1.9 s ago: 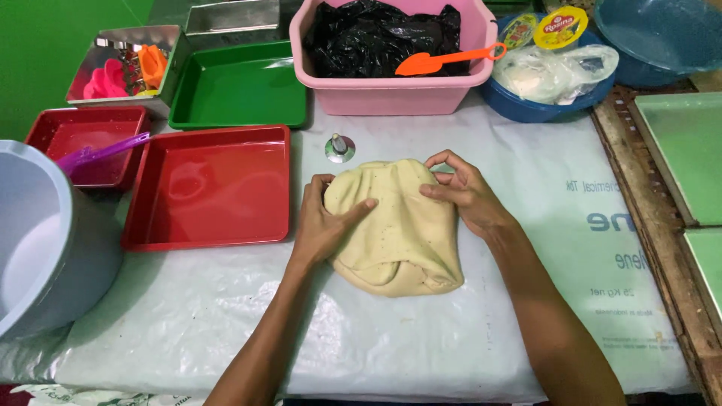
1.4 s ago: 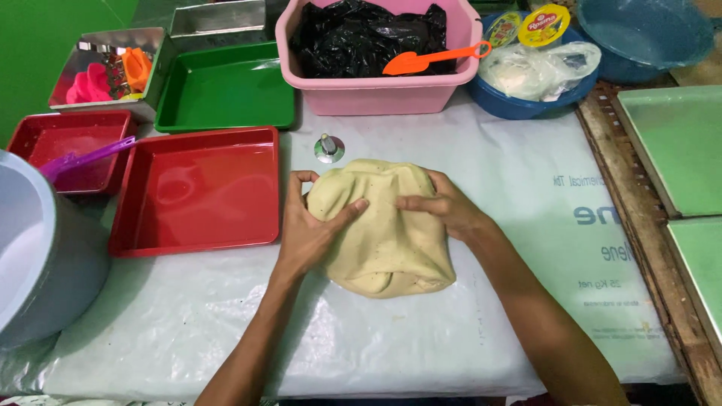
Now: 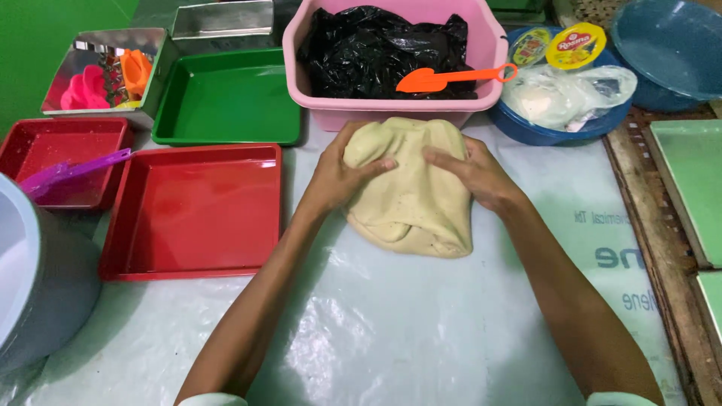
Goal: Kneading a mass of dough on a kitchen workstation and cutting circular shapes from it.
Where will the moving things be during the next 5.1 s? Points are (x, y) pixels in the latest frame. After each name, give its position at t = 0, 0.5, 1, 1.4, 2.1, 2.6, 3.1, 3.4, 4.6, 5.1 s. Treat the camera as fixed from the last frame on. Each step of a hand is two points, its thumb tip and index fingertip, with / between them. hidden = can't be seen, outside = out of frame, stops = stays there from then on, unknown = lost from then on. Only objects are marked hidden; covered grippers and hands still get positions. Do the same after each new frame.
large mass of pale dough: (408, 187) (411, 186) (404, 215) (407, 232) (410, 226) stops
left hand: (400, 169)/(381, 121) (387, 183)/(405, 117) (393, 249)/(397, 206) (412, 170)/(406, 161) (441, 223)/(413, 182) (442, 235)/(413, 183) (435, 234)/(416, 172) (429, 235)/(411, 182) (416, 181)/(403, 175) (394, 182)/(408, 168)
right hand: (422, 154)/(430, 150) (436, 88)/(413, 136) (430, 214)/(427, 190) (406, 177)/(417, 172) (402, 203)/(413, 196) (406, 203)/(415, 182) (427, 182)/(424, 174) (419, 192)/(421, 196) (421, 190)/(422, 183) (417, 193)/(432, 170)

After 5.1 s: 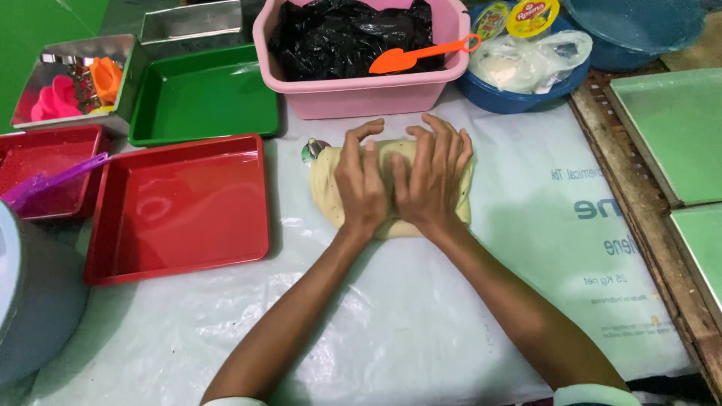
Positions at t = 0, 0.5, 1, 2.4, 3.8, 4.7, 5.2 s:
small lump of dough: hidden hidden hidden hidden hidden (408, 145) (396, 136)
left hand: (369, 143)/(382, 129) (461, 204)/(424, 134) (447, 193)/(427, 138) (455, 171)/(428, 136) (453, 171)/(432, 129) (444, 166)/(412, 93) (418, 128)/(415, 117)
right hand: (393, 153)/(406, 131) (465, 121)/(458, 118) (449, 131)/(455, 147) (446, 121)/(459, 145) (478, 101)/(488, 147) (434, 150)/(421, 135) (447, 126)/(445, 125)

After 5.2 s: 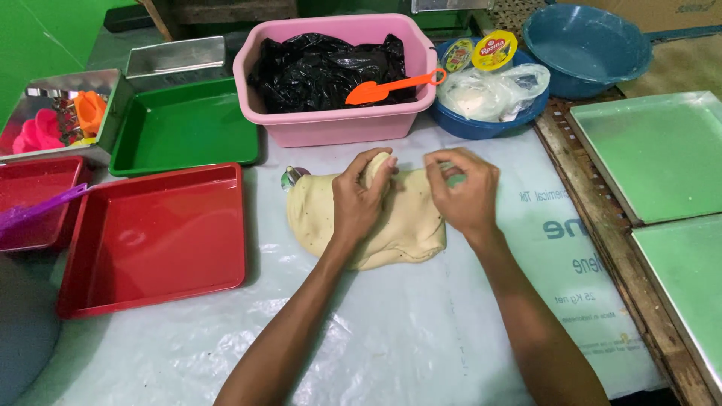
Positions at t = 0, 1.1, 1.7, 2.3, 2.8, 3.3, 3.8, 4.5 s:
small lump of dough: (376, 170) (394, 194) (389, 174) (371, 181) (375, 184) (376, 189) (379, 192) (379, 183)
left hand: (397, 163)/(394, 152) (419, 192)/(402, 198) (406, 173)/(401, 162) (387, 165)/(400, 158) (393, 166)/(402, 191) (387, 171)/(400, 190) (390, 174)/(407, 183) (406, 179)/(404, 167)
right hand: (426, 160)/(424, 159) (444, 150)/(450, 176) (424, 171)/(409, 160) (447, 161)/(448, 154) (448, 205)/(455, 203) (459, 199)/(458, 202) (478, 167)/(473, 160) (406, 187)/(399, 157)

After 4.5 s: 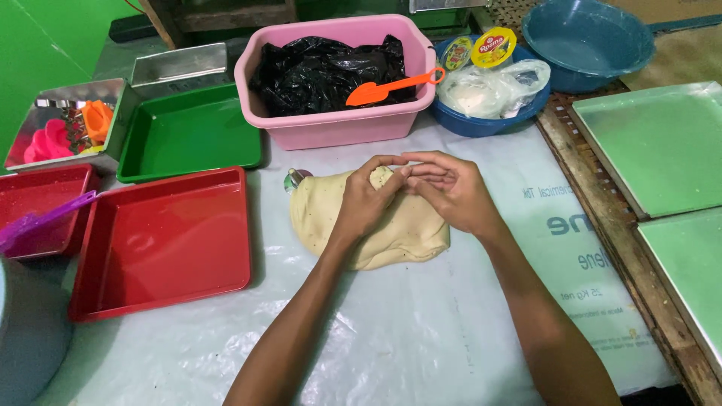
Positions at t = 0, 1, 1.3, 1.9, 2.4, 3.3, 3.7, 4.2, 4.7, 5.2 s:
small lump of dough: (382, 179) (378, 189) (373, 185) (341, 179) (368, 186) (374, 196) (373, 190) (368, 196) (367, 200) (334, 217)
left hand: (409, 175)/(407, 163) (391, 159)/(398, 199) (388, 159)/(390, 202) (336, 146)/(359, 158) (388, 182)/(382, 162) (385, 164)/(394, 162) (398, 179)/(401, 162) (402, 179)/(389, 208) (373, 163)/(376, 203) (303, 173)/(358, 171)
right hand: (409, 183)/(402, 153) (424, 157)/(417, 180) (420, 162)/(418, 179) (435, 163)/(433, 176) (437, 184)/(434, 171) (411, 184)/(410, 159) (393, 197)/(399, 161) (409, 179)/(404, 165) (388, 193)/(386, 177) (320, 186)/(315, 180)

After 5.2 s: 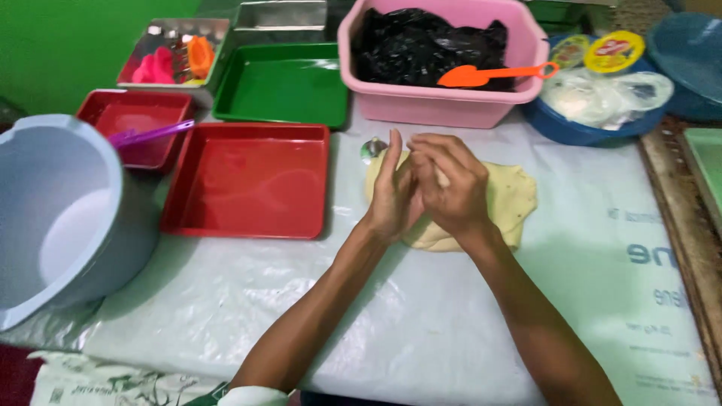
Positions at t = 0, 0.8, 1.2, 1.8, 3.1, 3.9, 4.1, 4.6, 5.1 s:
small lump of dough: (415, 186) (395, 201) (397, 201) (401, 196) (405, 196) (391, 200) (404, 192) (396, 197) (404, 197)
left hand: (393, 141)/(442, 149) (391, 164)/(403, 141) (417, 178)/(422, 188) (425, 179)/(425, 200) (366, 149)/(421, 154) (366, 154)/(406, 148) (430, 174)/(434, 175) (417, 167)/(412, 206) (424, 198)/(417, 201)
right hand: (415, 152)/(409, 147) (390, 202)/(391, 162) (428, 185)/(423, 144) (434, 183)/(416, 159) (395, 195)/(393, 167) (379, 213)/(374, 181) (410, 198)/(408, 144) (440, 166)/(422, 166) (411, 201)/(406, 189)

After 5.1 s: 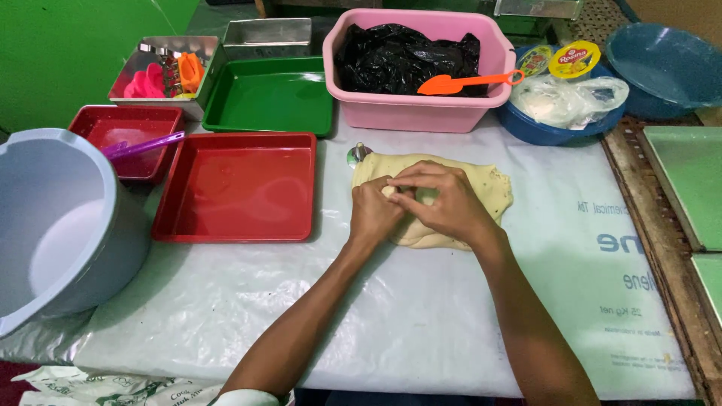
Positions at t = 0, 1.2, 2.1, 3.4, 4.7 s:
small lump of dough: (389, 195) (387, 190) (396, 198) (395, 190) (381, 211)
left hand: (408, 196)/(402, 200) (412, 187)/(398, 204) (402, 180)/(410, 204) (367, 154)/(413, 175) (332, 168)/(355, 128)
right hand: (395, 198)/(390, 186) (422, 162)/(425, 147) (489, 168)/(496, 173) (451, 164)/(456, 143) (381, 200)/(394, 151)

